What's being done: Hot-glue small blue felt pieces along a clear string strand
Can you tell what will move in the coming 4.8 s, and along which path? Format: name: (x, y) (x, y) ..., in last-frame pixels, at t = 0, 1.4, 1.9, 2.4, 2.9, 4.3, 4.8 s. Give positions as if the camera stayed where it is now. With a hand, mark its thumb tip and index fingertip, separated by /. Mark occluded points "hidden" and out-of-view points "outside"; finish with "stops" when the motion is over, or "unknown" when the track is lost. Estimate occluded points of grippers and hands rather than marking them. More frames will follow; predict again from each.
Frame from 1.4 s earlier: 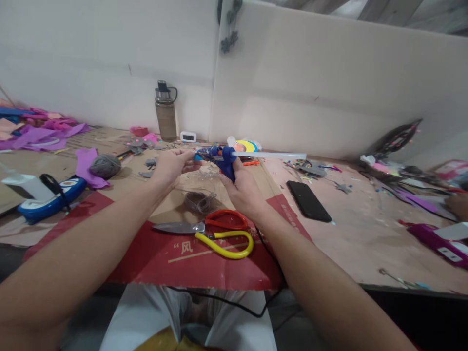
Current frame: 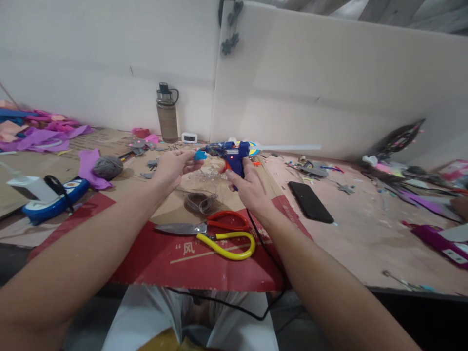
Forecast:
blue hot glue gun: (234, 154) (255, 181) stops
small blue felt star: (200, 155) (213, 156) (217, 159) (220, 162) (223, 166) (219, 167) (202, 160)
left hand: (196, 153)/(196, 155) (210, 153)/(209, 155) (217, 155)/(213, 160) (219, 159)/(218, 164) (222, 162)/(222, 163) (220, 164)/(216, 164) (206, 154)/(201, 159)
right hand: (227, 169)/(228, 160) (216, 164)/(222, 160) (219, 159)/(220, 166) (219, 160)/(225, 155) (225, 162)/(225, 166) (219, 164)/(219, 167) (205, 157)/(205, 161)

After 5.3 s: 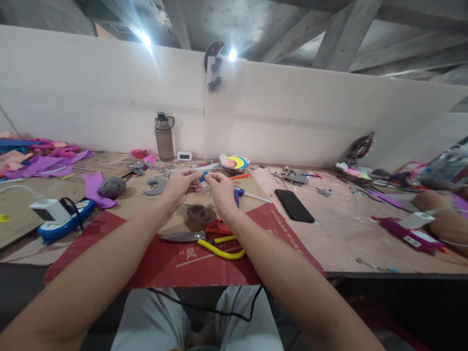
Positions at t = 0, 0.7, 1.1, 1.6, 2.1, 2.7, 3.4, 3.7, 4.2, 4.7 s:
blue hot glue gun: (237, 193) (237, 193) (235, 196) (232, 199) (230, 187) (223, 168) (218, 172) stops
small blue felt star: (203, 176) (191, 171) (154, 156) (154, 153) (186, 166) (189, 168) (192, 171) stops
left hand: (206, 174)/(202, 175) (191, 166)/(189, 168) (151, 154)/(151, 153) (149, 153)/(149, 152) (184, 161)/(183, 163) (188, 165)/(186, 167) (192, 166)/(190, 170) stops
right hand: (205, 174)/(205, 177) (209, 174)/(209, 181) (213, 173)/(213, 178) (220, 176)/(217, 193) (230, 194)/(230, 195) (218, 182)/(218, 170) (216, 185)/(216, 175) stops

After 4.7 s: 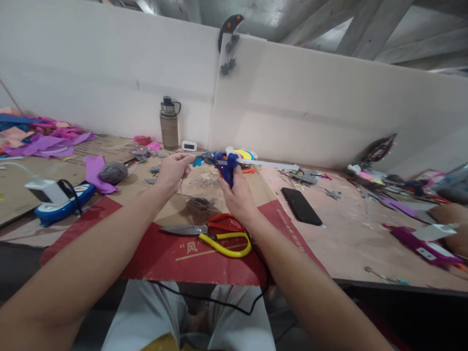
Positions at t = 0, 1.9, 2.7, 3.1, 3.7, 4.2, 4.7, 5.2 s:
blue hot glue gun: (227, 163) hidden (234, 178) (245, 183) stops
small blue felt star: (197, 161) (197, 161) (201, 163) (204, 161) (208, 167) (208, 169) stops
left hand: (197, 155)/(194, 161) (197, 156)/(194, 160) (202, 158)/(199, 162) (201, 158)/(201, 160) (208, 162)/(206, 166) (210, 164)/(207, 169) (210, 163)/(208, 169) (212, 170)/(211, 170)

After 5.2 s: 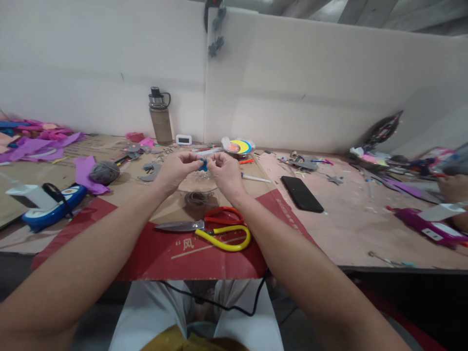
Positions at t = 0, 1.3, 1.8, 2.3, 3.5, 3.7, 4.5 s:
left hand: (205, 163)/(204, 163) (202, 164)/(201, 166) (203, 164)/(201, 168) (205, 168)/(207, 165) (194, 163)/(194, 165) (191, 163)/(189, 167) (207, 169)/(204, 170)

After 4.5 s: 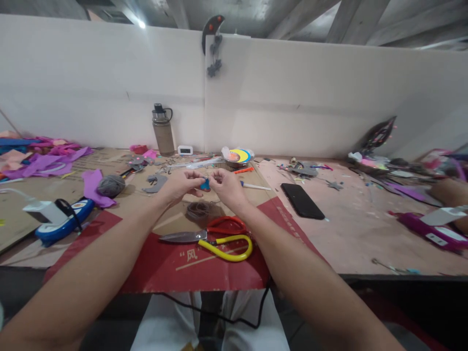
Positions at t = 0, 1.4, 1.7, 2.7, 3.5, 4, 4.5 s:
blue hot glue gun: (241, 182) (241, 182) (241, 182) (231, 184) (228, 156) (223, 159) (219, 162)
small blue felt star: (205, 184) (208, 182) (206, 184) (169, 150) (188, 164) stops
left hand: (209, 181)/(206, 181) (209, 182)/(208, 175) (208, 183)/(207, 182) (163, 144)/(164, 148) (187, 159)/(185, 162) (184, 159)/(183, 161) (188, 161)/(188, 162)
right hand: (209, 177)/(209, 180) (211, 173)/(214, 181) (210, 173)/(212, 181) (230, 178)/(235, 185) (221, 170)/(222, 162) unknown

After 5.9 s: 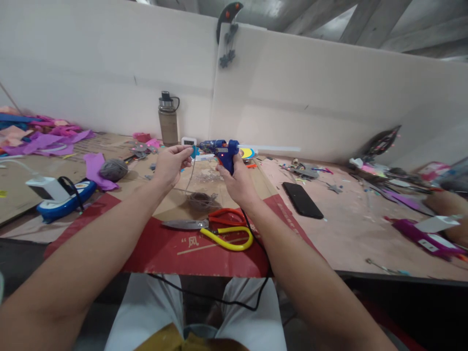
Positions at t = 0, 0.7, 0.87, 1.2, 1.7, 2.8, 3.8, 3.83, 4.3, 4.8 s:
blue hot glue gun: (226, 151) (226, 151) (226, 151) (234, 149) hidden (249, 179) stops
small blue felt star: (195, 152) (194, 151) (194, 151) (195, 152) (201, 155) (211, 162) stops
left hand: (194, 149)/(193, 150) (194, 148)/(191, 149) (194, 149)/(191, 149) (195, 150)/(193, 150) (199, 153)/(198, 153) (215, 159)/(212, 160) stops

